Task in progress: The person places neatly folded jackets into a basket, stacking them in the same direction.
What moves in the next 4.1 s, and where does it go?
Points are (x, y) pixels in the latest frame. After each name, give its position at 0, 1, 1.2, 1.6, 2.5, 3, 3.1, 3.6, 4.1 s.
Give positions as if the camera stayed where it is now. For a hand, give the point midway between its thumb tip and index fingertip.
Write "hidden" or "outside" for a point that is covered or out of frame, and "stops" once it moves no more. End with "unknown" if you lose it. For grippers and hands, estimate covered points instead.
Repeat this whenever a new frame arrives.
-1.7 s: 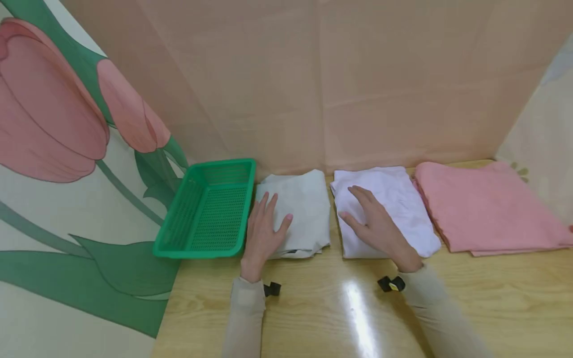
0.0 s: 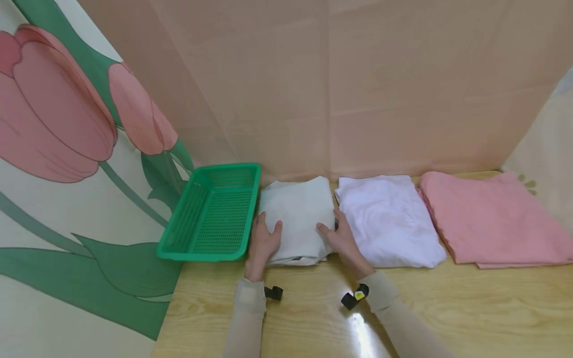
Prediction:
folded light gray jacket: (297, 221) (299, 227) (300, 228) (299, 227) (307, 223) (311, 219) (313, 220) (304, 222) (279, 217)
left hand: (282, 217) (277, 221) (277, 221) (277, 221) (287, 216) (290, 214) (290, 213) (281, 212) (255, 209)
right hand: (339, 216) (336, 220) (335, 221) (336, 221) (343, 213) (345, 214) (346, 215) (334, 208) (311, 206)

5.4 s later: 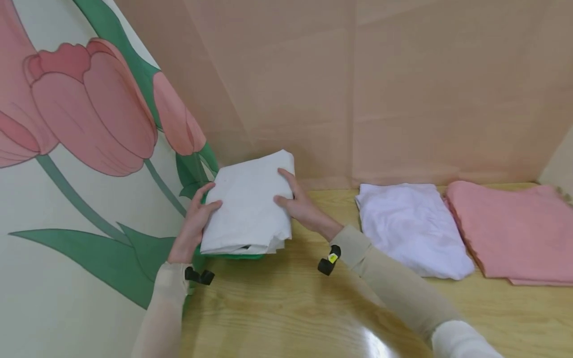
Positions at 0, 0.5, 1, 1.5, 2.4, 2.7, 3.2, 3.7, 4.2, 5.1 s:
folded light gray jacket: (249, 204) (242, 197) (234, 199) (232, 206) (237, 208) (238, 210) (238, 212) (236, 212) (241, 212) (241, 212)
left hand: (227, 190) (224, 186) (219, 190) (219, 196) (227, 202) (229, 202) (230, 205) (227, 199) (235, 189) (262, 189)
right hand: (288, 181) (278, 179) (267, 185) (266, 192) (268, 196) (268, 198) (266, 201) (265, 195) (272, 181) (320, 182)

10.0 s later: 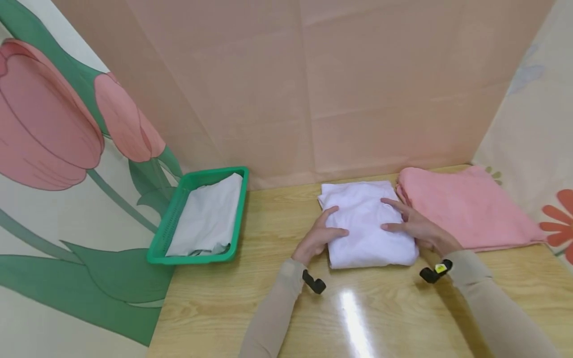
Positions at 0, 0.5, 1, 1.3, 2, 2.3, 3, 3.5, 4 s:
folded pale lavender jacket: (367, 225) (364, 227) (358, 224) (351, 222) (333, 216) (320, 214) (300, 208) (283, 202) (260, 196)
left hand: (356, 220) (349, 218) (343, 215) (335, 212) (317, 203) (305, 200) (284, 195) (268, 190) (245, 182)
right hand: (393, 213) (392, 213) (385, 210) (378, 206) (361, 200) (348, 197) (328, 194) (310, 189) (287, 182)

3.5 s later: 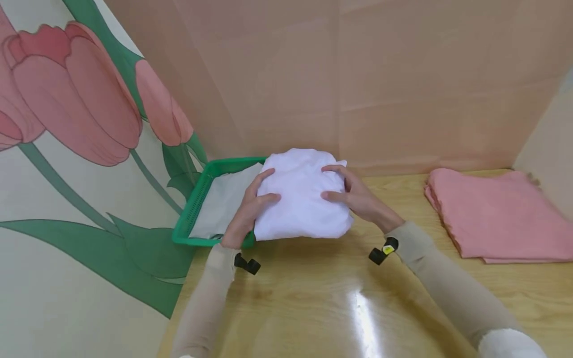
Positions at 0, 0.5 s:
folded pale lavender jacket: (303, 195) (280, 187)
left hand: (288, 182) (266, 172)
right hand: (331, 184) (308, 176)

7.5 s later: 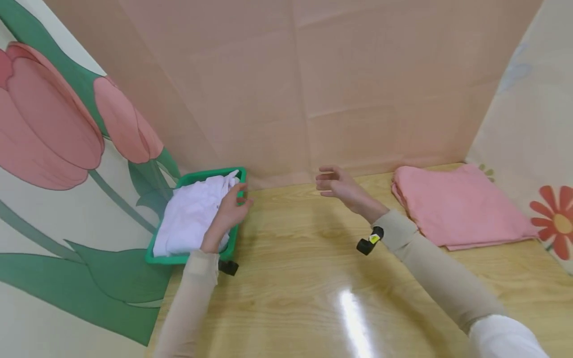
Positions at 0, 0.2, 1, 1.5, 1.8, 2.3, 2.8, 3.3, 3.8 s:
left hand: (261, 191) (272, 191) (308, 191) (325, 194) (340, 193) (360, 195) (385, 201) (403, 200) (424, 211)
right hand: (330, 176) (343, 173) (384, 167) (404, 169) (418, 172) (440, 177) (466, 181) (492, 185) (499, 196)

